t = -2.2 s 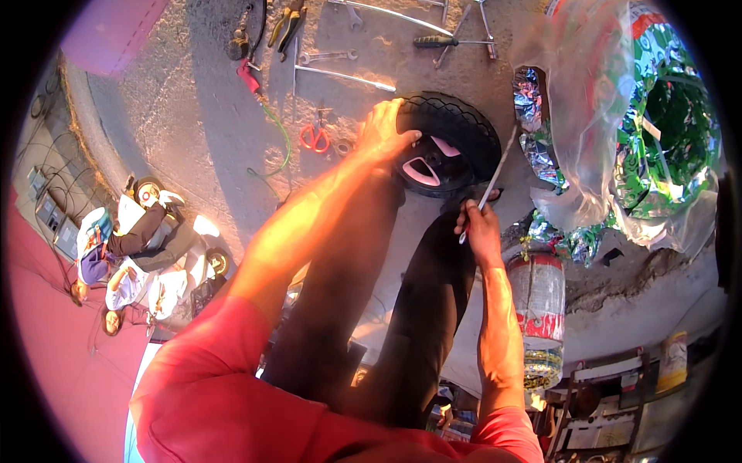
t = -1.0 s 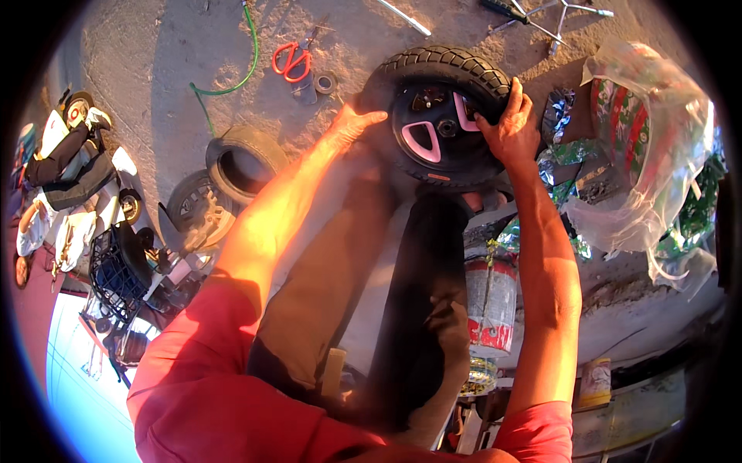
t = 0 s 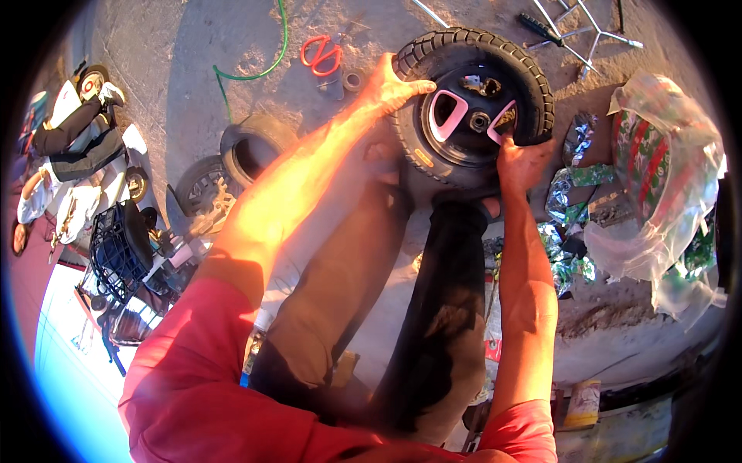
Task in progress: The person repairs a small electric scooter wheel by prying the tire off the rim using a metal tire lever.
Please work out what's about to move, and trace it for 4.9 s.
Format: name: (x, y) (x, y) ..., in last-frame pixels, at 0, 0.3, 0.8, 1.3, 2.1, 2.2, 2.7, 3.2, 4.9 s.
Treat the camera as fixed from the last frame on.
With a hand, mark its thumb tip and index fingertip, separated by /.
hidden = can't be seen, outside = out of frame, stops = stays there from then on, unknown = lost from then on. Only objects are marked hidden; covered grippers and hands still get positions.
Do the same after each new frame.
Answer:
black scooter wheel with tire and pink-trimmed rim: (473, 108) (478, 100) (475, 99) (474, 121) (486, 129) (488, 131) (494, 124) (500, 131) (487, 127)
left hand: (430, 85)/(409, 59) (428, 100)/(400, 61) (433, 105)/(392, 81) (433, 91)/(412, 44) (293, 170)/(281, 145) (316, 153)/(308, 129) (432, 149)/(430, 129) (432, 156)/(430, 139) (513, 265)/(506, 232)
right hand: (507, 131)/(555, 139) (501, 131)/(545, 155) (498, 130)/(545, 156) (468, 165)/(489, 188) (505, 129)/(537, 132) (507, 129)/(538, 132) (488, 128)/(529, 127) (486, 135)/(530, 128) (514, 248)/(505, 245)

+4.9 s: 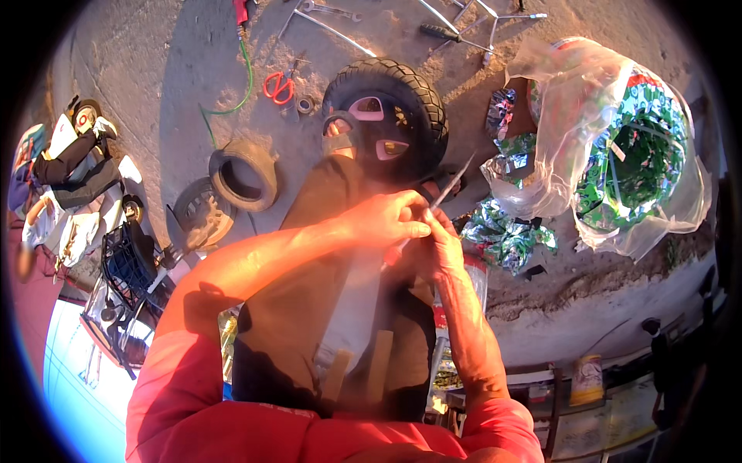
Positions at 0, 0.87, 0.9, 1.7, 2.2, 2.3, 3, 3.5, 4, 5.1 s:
flat metal tire lever: (436, 203) (373, 140) (375, 140) (375, 129) (379, 130) (376, 128) (376, 137) (420, 174) (462, 171) (447, 181)
left hand: (422, 222)/(421, 199) (359, 145)/(368, 142) (360, 144)/(369, 141) (368, 135)/(375, 132) (367, 134)/(374, 130) (371, 133)/(376, 127) (379, 137)/(372, 140) (428, 178)/(429, 182) (480, 182)/(481, 185) (456, 194)/(449, 183)
right hand: (433, 213)/(427, 212) (429, 112)/(451, 101) (430, 111)/(452, 101) (433, 117)/(464, 102) (430, 120)/(466, 102) (430, 121)/(464, 108) (434, 122)/(464, 111) (432, 126)/(459, 110) (428, 117)/(457, 102) (418, 100)/(452, 84)

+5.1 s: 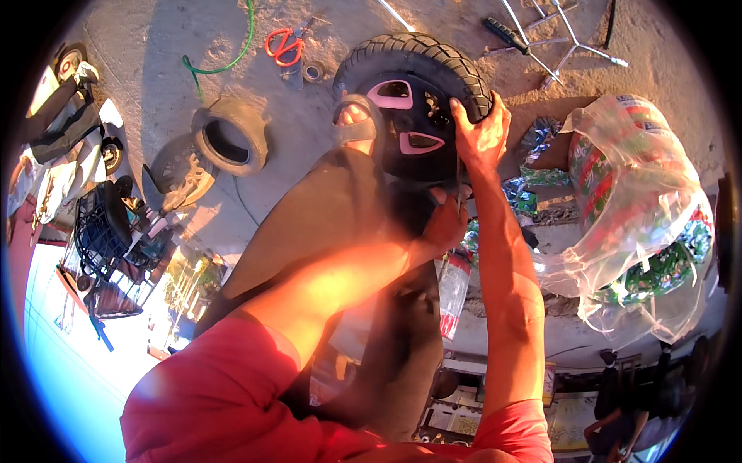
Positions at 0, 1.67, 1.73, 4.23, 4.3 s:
flat metal tire lever: (459, 192) (396, 86) (395, 86) (403, 158) (403, 156)
left hand: (465, 209)/(460, 193) (391, 94)/(400, 82) (390, 94)/(397, 84) (402, 165)/(397, 174) (407, 161)/(401, 174)
right hand: (456, 103)/(498, 94) (457, 85)/(495, 82) (457, 86)/(495, 83) (461, 91)/(499, 83) (461, 91)/(499, 84)

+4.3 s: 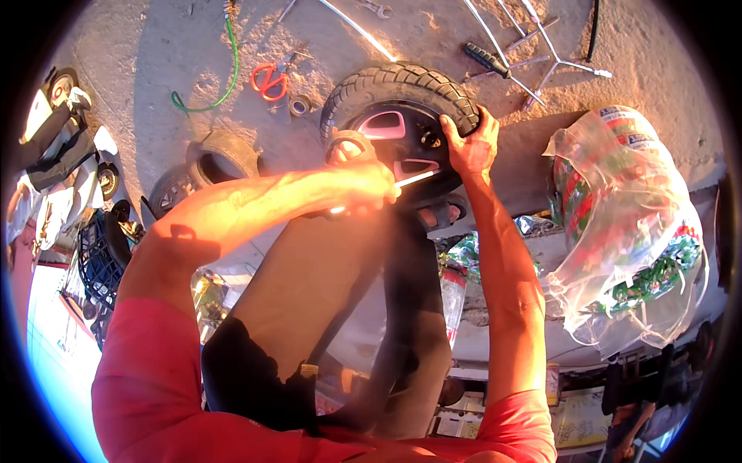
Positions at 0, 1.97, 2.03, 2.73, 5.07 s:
flat metal tire lever: (390, 188) (432, 228) (434, 230) (444, 219) (450, 214)
left hand: (394, 193)/(389, 205) (441, 246)/(441, 243) (441, 246)/(441, 241) (453, 238)/(453, 234) (462, 251)/(452, 247)
right hand: (442, 118)/(480, 107) (444, 126)/(484, 117) (444, 126)/(484, 119) (457, 131)/(485, 116) (433, 102)/(456, 72)

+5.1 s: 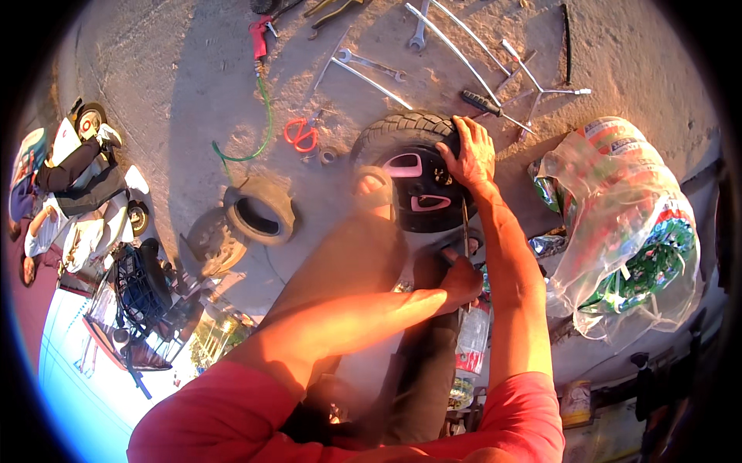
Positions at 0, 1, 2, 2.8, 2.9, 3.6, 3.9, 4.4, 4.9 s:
black scooter wheel with tire and pink-trimmed rim: (414, 172) (424, 182) (427, 174) (427, 174) (426, 175) (423, 169) (436, 175) (435, 167) (436, 176)
flat metal tire lever: (466, 243) (470, 239) (480, 238) (480, 239) (477, 239) (474, 232) (482, 213) (482, 202) (475, 202)
left hand: (479, 274)/(470, 272) (474, 264)/(469, 269) (416, 138)/(408, 126) (412, 140)/(406, 128) (412, 140)/(405, 128) (403, 139)/(388, 110) (391, 158)/(369, 136) (387, 161)/(366, 141) (443, 191)/(433, 192)
right hand: (442, 146)/(458, 117) (480, 268)/(487, 256) (485, 254)/(484, 243) (485, 253)/(482, 241) (482, 254)/(480, 242) (474, 246)/(477, 230) (481, 231)/(484, 218) (481, 224)/(484, 214) (467, 214)/(469, 204)

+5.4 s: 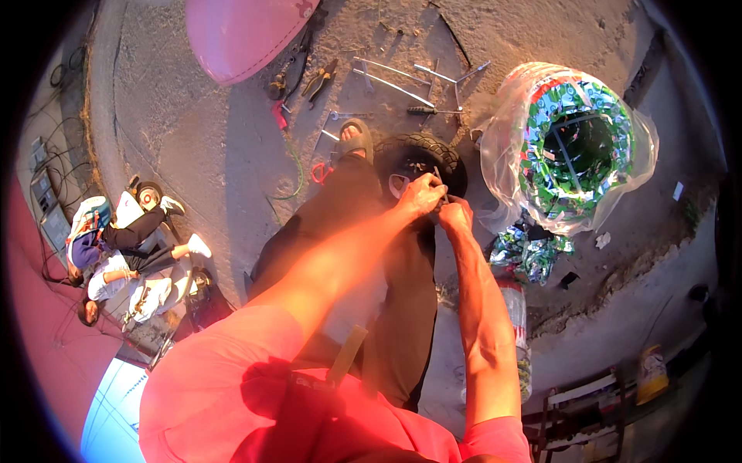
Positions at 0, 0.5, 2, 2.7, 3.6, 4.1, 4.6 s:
black scooter wheel with tire and pink-trimmed rim: (419, 176) (416, 186) (422, 173) (419, 166) (408, 162) (412, 161) (419, 158)
flat metal tire lever: (443, 191) (441, 211) (448, 203) (438, 175) (434, 170) (441, 171) (441, 165)
left hand: (442, 181)/(432, 177) (401, 160)/(402, 134) (414, 149)/(411, 129) (411, 137)/(402, 122) (399, 135)/(399, 121) (406, 132)/(405, 118) (365, 127)/(363, 124)
right hand: (438, 194)/(443, 193) (443, 221)/(444, 211) (445, 210)/(443, 202) (436, 182)/(435, 176) (433, 175)/(429, 173) (442, 180)/(436, 179) (442, 166)/(435, 170)

